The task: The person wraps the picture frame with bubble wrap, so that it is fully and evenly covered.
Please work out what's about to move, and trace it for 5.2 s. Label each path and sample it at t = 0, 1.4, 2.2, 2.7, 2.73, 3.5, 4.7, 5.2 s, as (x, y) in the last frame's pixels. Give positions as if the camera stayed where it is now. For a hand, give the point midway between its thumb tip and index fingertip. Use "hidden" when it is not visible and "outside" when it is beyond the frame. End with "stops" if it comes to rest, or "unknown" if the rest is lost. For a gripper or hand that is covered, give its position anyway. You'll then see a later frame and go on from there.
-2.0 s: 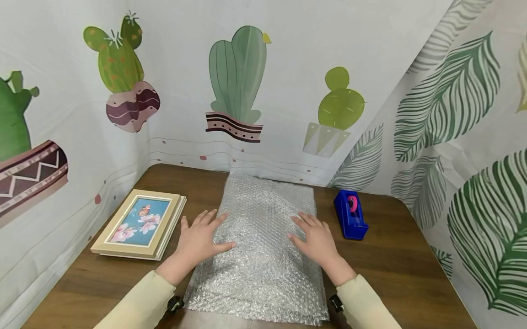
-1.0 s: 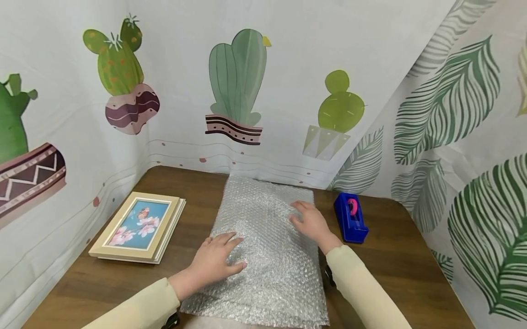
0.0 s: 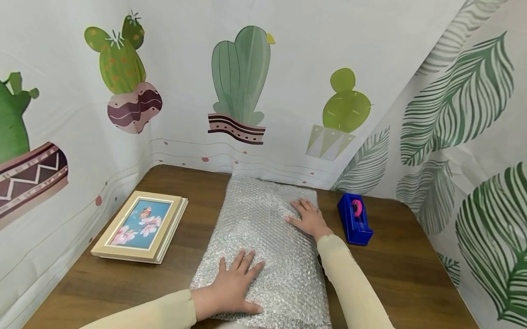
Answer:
clear bubble wrap sheet: (266, 250) (261, 252) (260, 251) (261, 256) (261, 257) (259, 255) stops
left hand: (265, 287) (240, 297) (239, 290) (231, 294) (230, 294) unknown
right hand: (291, 210) (300, 226) (301, 215) (308, 227) (308, 227) (310, 228) (309, 227) (301, 216)

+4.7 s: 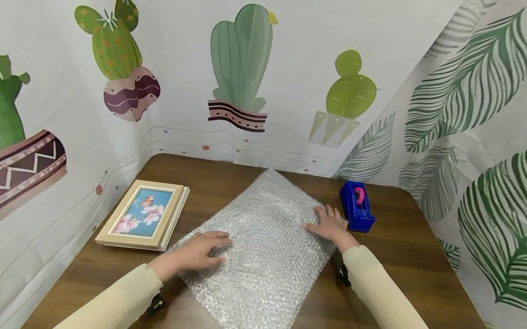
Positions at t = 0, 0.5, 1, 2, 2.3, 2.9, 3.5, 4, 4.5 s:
left hand: (229, 252) (209, 227) (188, 221) (122, 208) (113, 207) (107, 211) stops
right hand: (311, 216) (303, 205) (270, 204) (189, 224) (181, 227) (173, 231) (169, 230) (163, 230) (163, 230)

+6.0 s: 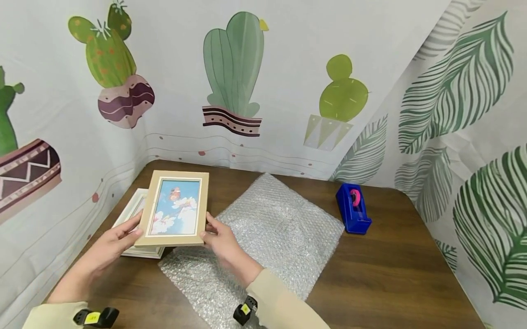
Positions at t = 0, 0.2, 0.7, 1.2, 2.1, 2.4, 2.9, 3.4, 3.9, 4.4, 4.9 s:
wooden picture frame with blue floral picture: (175, 207) (185, 208) (207, 210) (227, 215) (254, 230) (260, 234) (267, 236) stops
left hand: (142, 222) (154, 221) (179, 221) (199, 227) (228, 241) (234, 248) (242, 248) stops
right hand: (203, 224) (214, 224) (235, 227) (254, 234) (280, 250) (286, 254) (293, 258) stops

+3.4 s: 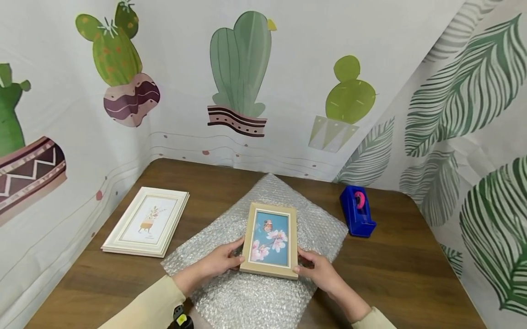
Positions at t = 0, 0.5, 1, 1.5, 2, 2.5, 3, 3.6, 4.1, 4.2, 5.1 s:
right hand: (296, 260) (296, 260) (297, 260) (296, 260) (295, 259) (287, 266) outside outside (279, 292) (280, 284) (281, 243)

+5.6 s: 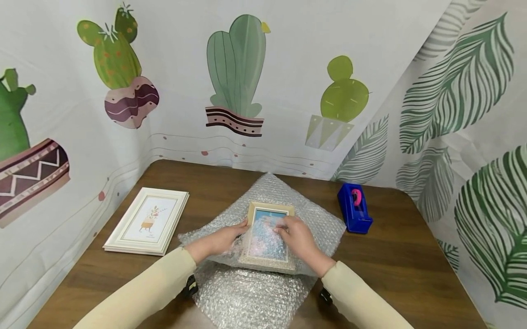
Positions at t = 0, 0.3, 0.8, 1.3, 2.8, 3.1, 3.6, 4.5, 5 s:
left hand: (246, 236) (242, 237) (248, 236) (247, 239) (269, 261) (270, 261) (272, 256) stops
right hand: (277, 232) (275, 235) (275, 235) (275, 234) (278, 237) (277, 241) (277, 241) (286, 211) (295, 192)

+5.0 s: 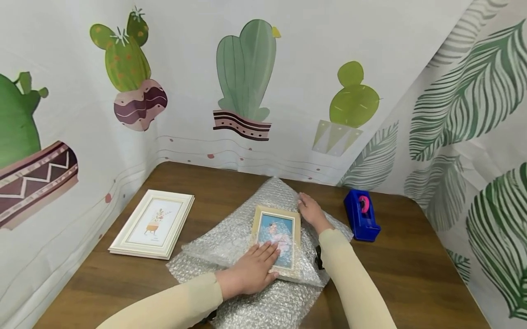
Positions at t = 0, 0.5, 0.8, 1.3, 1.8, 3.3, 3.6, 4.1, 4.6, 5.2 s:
right hand: (301, 197) (300, 198) (299, 190) (287, 188) (284, 189) (276, 238) (276, 238) (277, 239) (277, 238) (283, 227)

